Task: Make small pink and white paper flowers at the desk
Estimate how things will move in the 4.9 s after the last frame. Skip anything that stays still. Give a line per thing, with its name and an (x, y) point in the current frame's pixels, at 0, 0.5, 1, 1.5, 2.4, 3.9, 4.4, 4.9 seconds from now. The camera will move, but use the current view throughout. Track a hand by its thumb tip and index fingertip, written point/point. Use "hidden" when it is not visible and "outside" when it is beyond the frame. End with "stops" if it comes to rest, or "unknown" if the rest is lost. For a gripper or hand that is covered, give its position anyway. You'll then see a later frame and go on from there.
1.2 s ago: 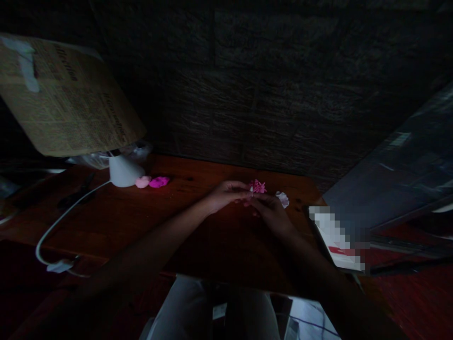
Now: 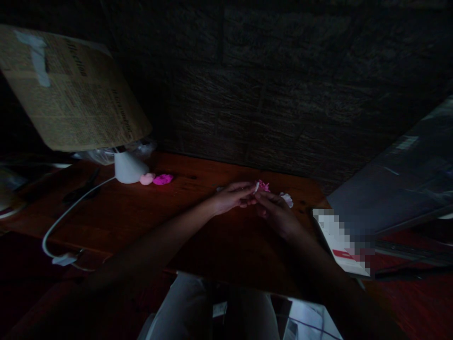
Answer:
left hand: (259, 187)/(262, 191) (259, 188)/(258, 194) (260, 190)/(260, 194) (260, 191)/(260, 194) (259, 190)/(257, 183) (250, 182)/(250, 183) (258, 187)/(262, 187) (257, 190)/(259, 190)
right hand: (256, 196)/(252, 198) (252, 196)/(248, 199) (252, 195)/(249, 198) (255, 196)/(250, 197) (257, 198)/(257, 192) (262, 191)/(259, 190) (254, 196)/(250, 194) (252, 199)/(249, 198)

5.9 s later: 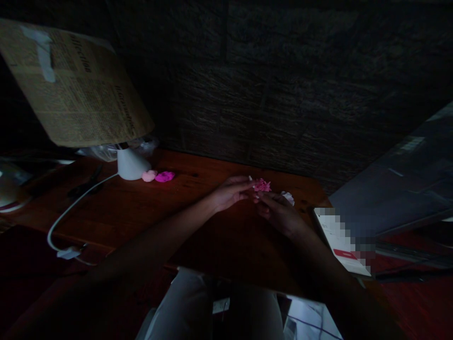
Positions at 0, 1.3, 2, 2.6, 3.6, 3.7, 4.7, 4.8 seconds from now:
thin rolled white paper strip: (251, 178) (255, 185) (256, 191) (256, 193) (255, 191) (254, 191) (255, 192) (256, 195)
left hand: (255, 184)/(256, 185) (256, 189)/(257, 188) (255, 188)/(257, 186) (255, 189)/(256, 189) (256, 186)/(259, 186) (256, 187)/(259, 186) (259, 190)/(260, 190) (261, 195)/(262, 191)
right hand: (259, 194)/(256, 196) (258, 194)/(255, 194) (258, 195)/(255, 195) (258, 196)/(255, 196) (253, 197)/(249, 196) (254, 197)/(249, 196) (265, 190)/(261, 185) (262, 193)/(258, 186)

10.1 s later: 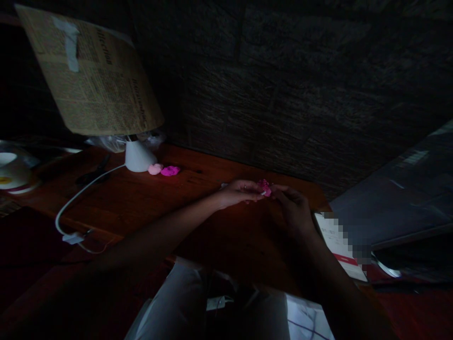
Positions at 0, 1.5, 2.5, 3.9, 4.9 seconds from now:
thin rolled white paper strip: (263, 193) (256, 214) stops
left hand: (266, 199)/(264, 194) (261, 199)/(263, 196) (265, 196)/(264, 191) (264, 188)/(261, 190) (262, 188)/(258, 182)
right hand: (271, 189)/(270, 187) (262, 195)/(266, 196) (264, 192)/(264, 190) stops

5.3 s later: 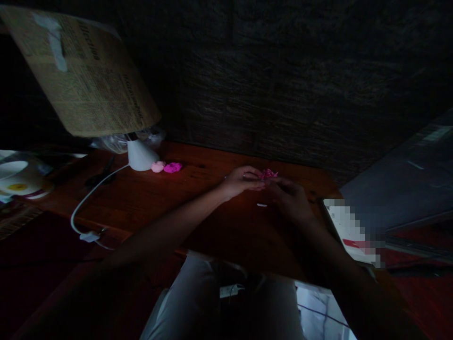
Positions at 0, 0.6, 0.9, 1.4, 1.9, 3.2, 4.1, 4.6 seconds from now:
thin rolled white paper strip: (262, 205) (262, 205) (262, 205) (262, 205) (264, 207) (267, 180) stops
left hand: (267, 186)/(263, 177) (266, 189)/(264, 179) (268, 190)/(266, 180) (267, 188)/(266, 180) (264, 207)/(263, 208) (266, 185)/(267, 181) stops

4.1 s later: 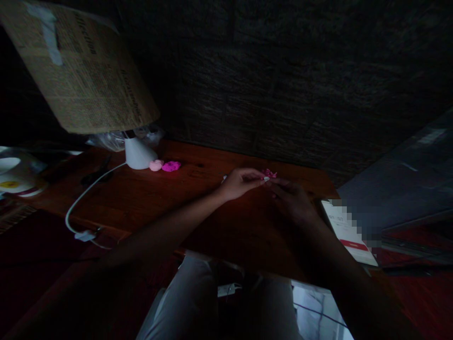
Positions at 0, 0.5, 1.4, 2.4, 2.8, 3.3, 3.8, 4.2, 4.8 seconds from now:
small pink paper flower: (270, 178) (270, 178) (269, 179) (269, 180) (270, 181) (268, 180) (268, 179) (269, 179) (257, 194)
crumpled white paper wad: (224, 178) (224, 178) (224, 178) (224, 178) (224, 178) (224, 178) (224, 178) (224, 178) (238, 178)
left hand: (266, 183)/(267, 180) (267, 182)/(268, 180) (269, 181)/(268, 179) (270, 180)/(269, 179) (270, 180)/(267, 178) (268, 178)/(268, 177) (268, 179)/(265, 174) (268, 176)/(267, 176) (237, 185)/(238, 178)
right hand: (267, 183)/(262, 184) (267, 179)/(262, 182) (269, 179)/(265, 180) (269, 180)/(266, 176) (268, 181)/(266, 177) (268, 181)/(266, 178) (267, 181)/(264, 179) (269, 180)/(266, 182) (261, 198)/(254, 198)

